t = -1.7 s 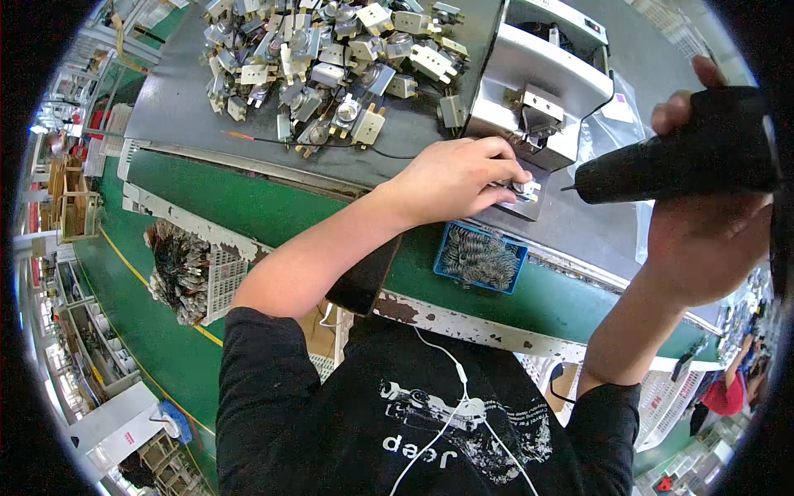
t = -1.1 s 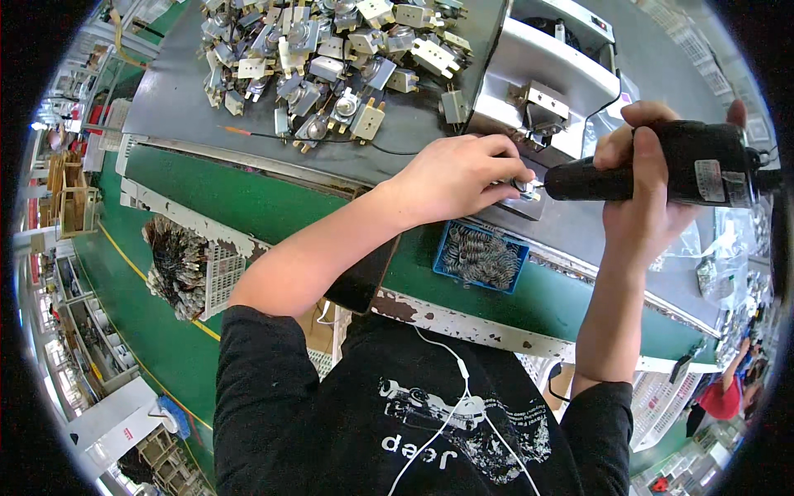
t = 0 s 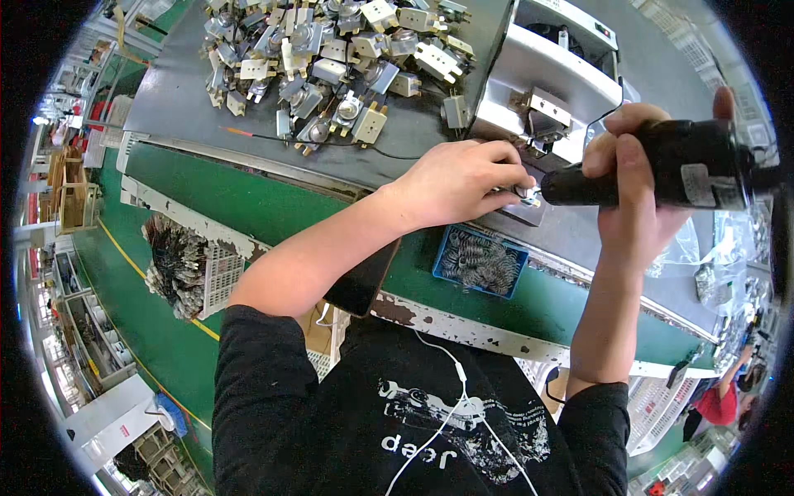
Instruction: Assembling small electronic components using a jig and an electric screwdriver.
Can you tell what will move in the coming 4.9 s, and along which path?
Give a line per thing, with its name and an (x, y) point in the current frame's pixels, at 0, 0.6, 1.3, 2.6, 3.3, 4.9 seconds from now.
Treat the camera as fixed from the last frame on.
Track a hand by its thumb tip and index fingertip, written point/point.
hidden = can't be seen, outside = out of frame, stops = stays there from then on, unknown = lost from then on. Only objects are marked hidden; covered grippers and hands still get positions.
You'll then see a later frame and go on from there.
black electric screwdriver: (658, 170) (658, 185) (657, 168) (654, 161) (686, 238) (703, 221)
left hand: (511, 203)/(521, 187) (512, 202)/(524, 188) (511, 203)/(523, 188) (510, 202)/(524, 189) (515, 224)/(515, 211) unknown
right hand: (617, 131)/(708, 86) (640, 154)/(716, 107) (627, 142)/(704, 91) (610, 147)/(604, 122) (751, 254)/(732, 177) (724, 195)/(716, 146)

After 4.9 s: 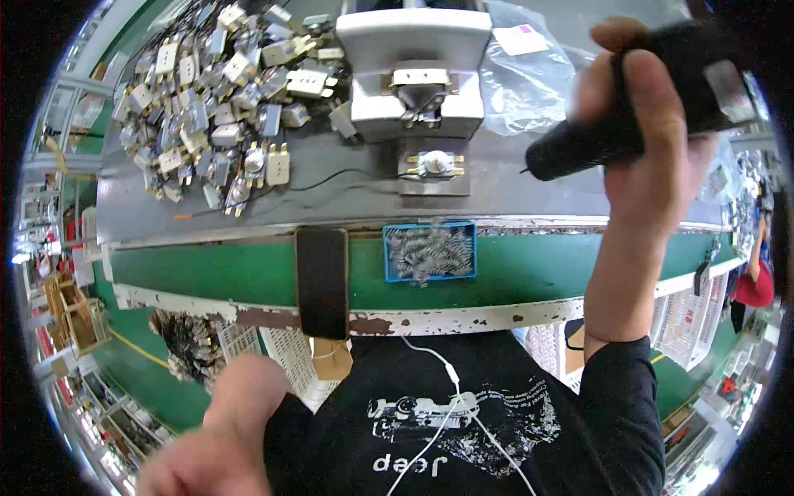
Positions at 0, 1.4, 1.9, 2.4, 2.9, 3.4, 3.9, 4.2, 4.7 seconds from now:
black electric screwdriver: (639, 109) (643, 111) (625, 69) (563, 60) (540, 60) (517, 42) (514, 43) (516, 42) (479, 30)
metal thermostat part with wire: (434, 164) (434, 164) (438, 167) (433, 163) (427, 169) (404, 168) (404, 168) (404, 168) (420, 170)
right hand: (649, 61)/(616, 10) (697, 109)/(617, 24) unknown

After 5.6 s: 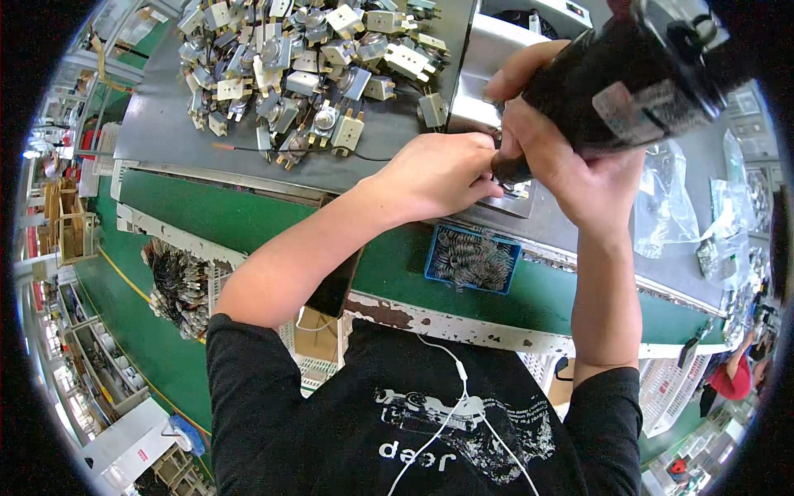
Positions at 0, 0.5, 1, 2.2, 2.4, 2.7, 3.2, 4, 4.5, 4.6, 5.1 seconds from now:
black electric screwdriver: (602, 97) (658, 97) (644, 78) stops
metal thermostat part with wire: (501, 184) (490, 167) (479, 184) (482, 193) (484, 194) (472, 189) (440, 178) (451, 177) (486, 179) (615, 192) (708, 252)
left hand: (496, 189)/(483, 168) (470, 185)/(486, 151) (460, 203)/(476, 172) (447, 210)/(471, 177) (447, 211)/(471, 176) (443, 204)/(465, 171) (421, 190)/(438, 163) (440, 170)/(439, 164) (445, 188)/(444, 167) (433, 248)/(449, 250) (396, 166)/(421, 150)

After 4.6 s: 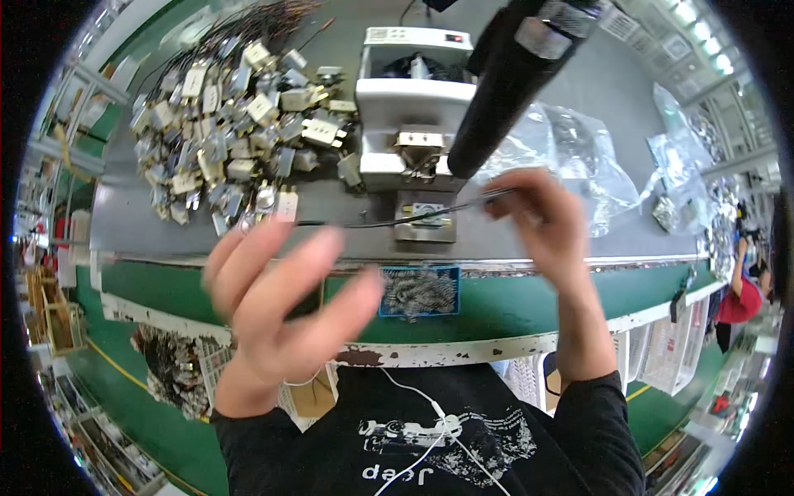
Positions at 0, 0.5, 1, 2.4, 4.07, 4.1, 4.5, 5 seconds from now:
metal thermostat part with wire: (519, 195) (665, 206) (657, 202) (651, 216) stops
metal thermostat part with wire: hidden hidden hidden (401, 269) (432, 210) (429, 211) (427, 211) (428, 218)
left hand: (350, 294)/(358, 293) (320, 229)/(332, 213) (276, 163)/(261, 131) (418, 304)/(393, 241) (382, 241)/(384, 226) (385, 243)/(386, 228) (384, 229)/(384, 220) (415, 236)/(424, 213)
right hand: (510, 197)/(497, 187) (674, 209)/(674, 203) (667, 199)/(678, 195) (480, 259)/(458, 210) (441, 227)/(433, 195) (441, 228)/(431, 196) (440, 227)/(429, 202) (487, 194)/(485, 174)

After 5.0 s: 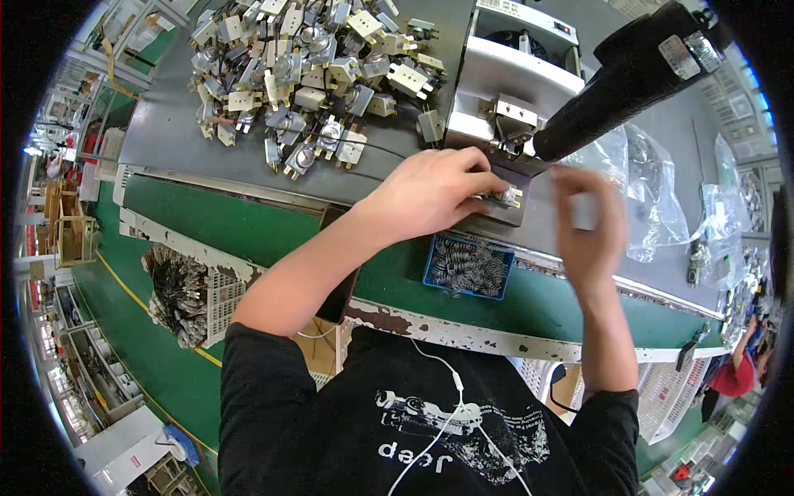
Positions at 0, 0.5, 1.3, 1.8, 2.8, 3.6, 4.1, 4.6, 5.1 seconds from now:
black electric screwdriver: (620, 89) (659, 132) (646, 133) (622, 146) (606, 130) (608, 133) (613, 138) stops
right hand: (567, 189)/(573, 168) (737, 136)/(671, 32) (764, 243)/(712, 65) (592, 114)/(664, 68) (576, 98)/(607, 60) (547, 143)/(553, 131) (560, 119)/(637, 56) (554, 122)/(631, 54) (550, 134)/(618, 45)

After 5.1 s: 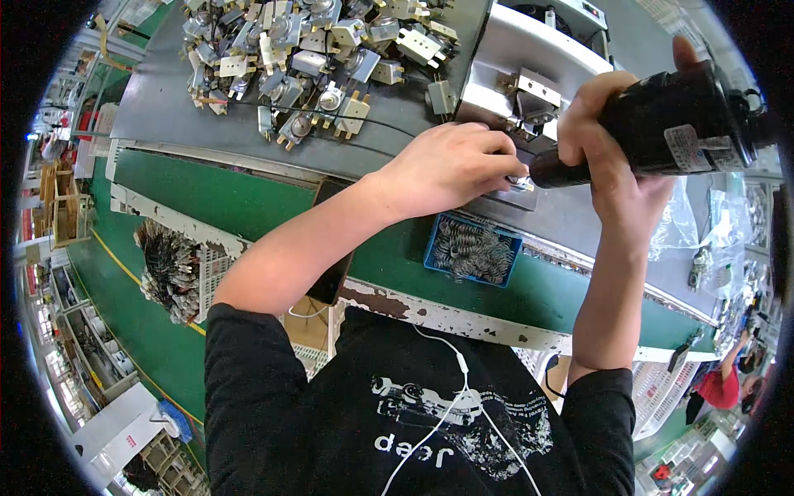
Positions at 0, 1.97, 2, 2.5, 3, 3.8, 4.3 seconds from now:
black electric screwdriver: (645, 134) (704, 180) (704, 176) (707, 169) (665, 158) (649, 141) (647, 132)
left hand: (501, 186)/(517, 174) (522, 187)/(526, 167) (515, 183)/(518, 164) (500, 189)/(517, 164) stops

